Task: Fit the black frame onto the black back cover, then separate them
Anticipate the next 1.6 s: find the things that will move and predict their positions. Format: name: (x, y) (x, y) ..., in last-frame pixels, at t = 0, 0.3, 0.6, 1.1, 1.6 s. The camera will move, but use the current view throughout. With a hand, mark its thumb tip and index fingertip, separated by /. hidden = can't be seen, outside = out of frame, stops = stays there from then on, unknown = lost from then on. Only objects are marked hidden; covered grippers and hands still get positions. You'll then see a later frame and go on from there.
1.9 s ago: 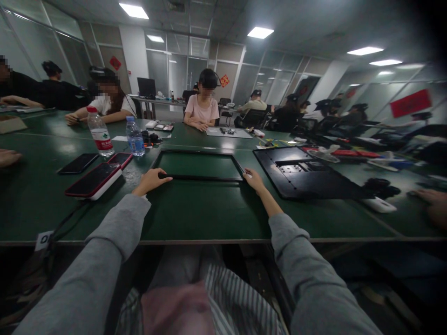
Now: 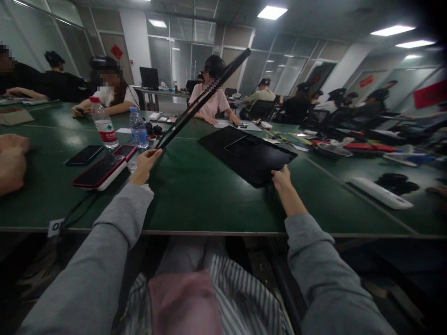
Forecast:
black rectangular frame: (203, 100) (214, 119) (216, 138) (211, 154) (209, 155)
black back cover: (247, 154) (210, 157) stops
left hand: (165, 148)/(159, 152) (171, 153)/(162, 152) (177, 162)/(169, 159) (179, 174)/(173, 171) (170, 161)/(167, 155)
right hand: (267, 164)/(278, 151) (252, 165)/(257, 157) (266, 153)/(263, 155) (257, 162)/(257, 157) (256, 162)/(257, 160)

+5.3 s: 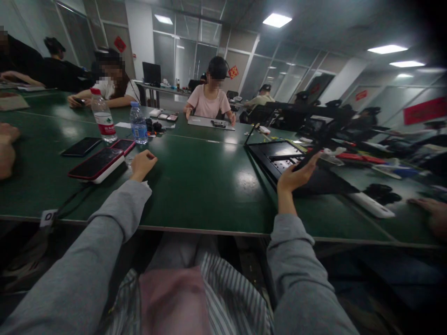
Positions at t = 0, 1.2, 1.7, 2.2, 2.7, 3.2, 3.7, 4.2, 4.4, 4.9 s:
black rectangular frame: (300, 135) (202, 161) (200, 163) (201, 163) (202, 160) (202, 158) (204, 158) (207, 151) (208, 145) (204, 117)
right hand: (297, 166)/(317, 153) (247, 175)/(247, 172) (245, 172)/(245, 165) (247, 173)/(246, 166) (256, 159)/(252, 154) (274, 152)/(251, 156) (285, 151)/(260, 153) (293, 153)/(273, 151) (301, 168)/(307, 166) (297, 185)/(323, 189)

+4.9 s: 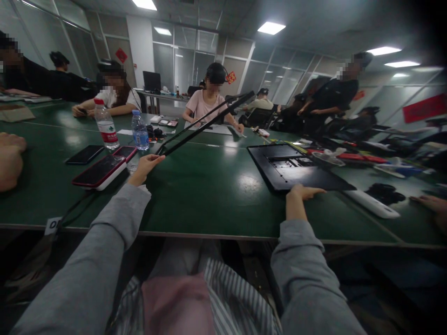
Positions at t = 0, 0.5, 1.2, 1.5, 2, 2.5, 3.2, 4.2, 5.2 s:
black rectangular frame: (204, 124) (206, 119) (213, 148) (211, 157) (211, 162) (211, 161) (210, 161) (212, 164) (277, 165)
black back cover: (295, 168) (258, 166) (212, 163) (212, 163) (212, 163) (211, 162) (210, 162) (212, 164) (277, 165)
left hand: (168, 156)/(161, 160) (168, 156)/(160, 158) (175, 168)/(168, 164) (178, 173)/(173, 169) (178, 177)/(175, 172) (176, 172)/(175, 171) (162, 164)/(162, 162) (163, 165)/(162, 163) (148, 161)/(146, 160)

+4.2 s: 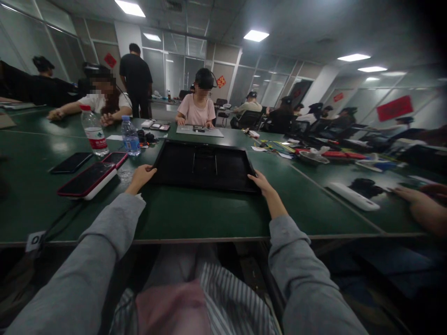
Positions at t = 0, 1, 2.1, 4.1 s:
black rectangular frame: (205, 167) (267, 165) (286, 140) (194, 168)
black back cover: (205, 167) (267, 165) (290, 171) (290, 171)
left hand: (155, 169)/(154, 168) (140, 166)/(138, 165) (145, 167)/(143, 168) (172, 185)/(165, 180)
right hand: (246, 174)/(248, 167) (284, 187)/(301, 184) (279, 169)/(293, 154) (240, 176)/(238, 170)

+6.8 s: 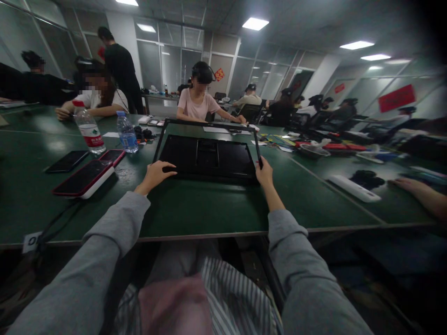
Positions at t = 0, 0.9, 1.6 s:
black rectangular frame: (208, 150) (205, 157) (205, 160)
right hand: (255, 163)/(255, 155) (251, 170)/(252, 163) (248, 167)/(252, 161)

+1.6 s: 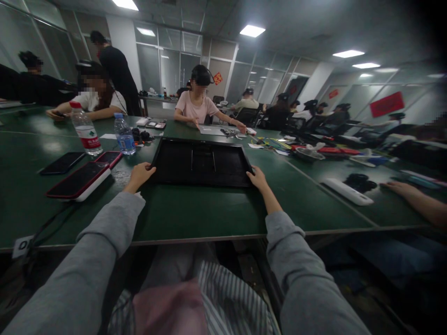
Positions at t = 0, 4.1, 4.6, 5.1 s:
black rectangular frame: (203, 162) (192, 166) (192, 166) (197, 158)
black back cover: (203, 163) (284, 166) stops
left hand: (154, 168)/(153, 167) (153, 169)/(148, 167) (168, 181)/(159, 180) (164, 173)/(158, 174)
right hand: (246, 170)/(250, 164) (236, 175)/(234, 167) (234, 171)/(235, 166) (288, 169)/(303, 165)

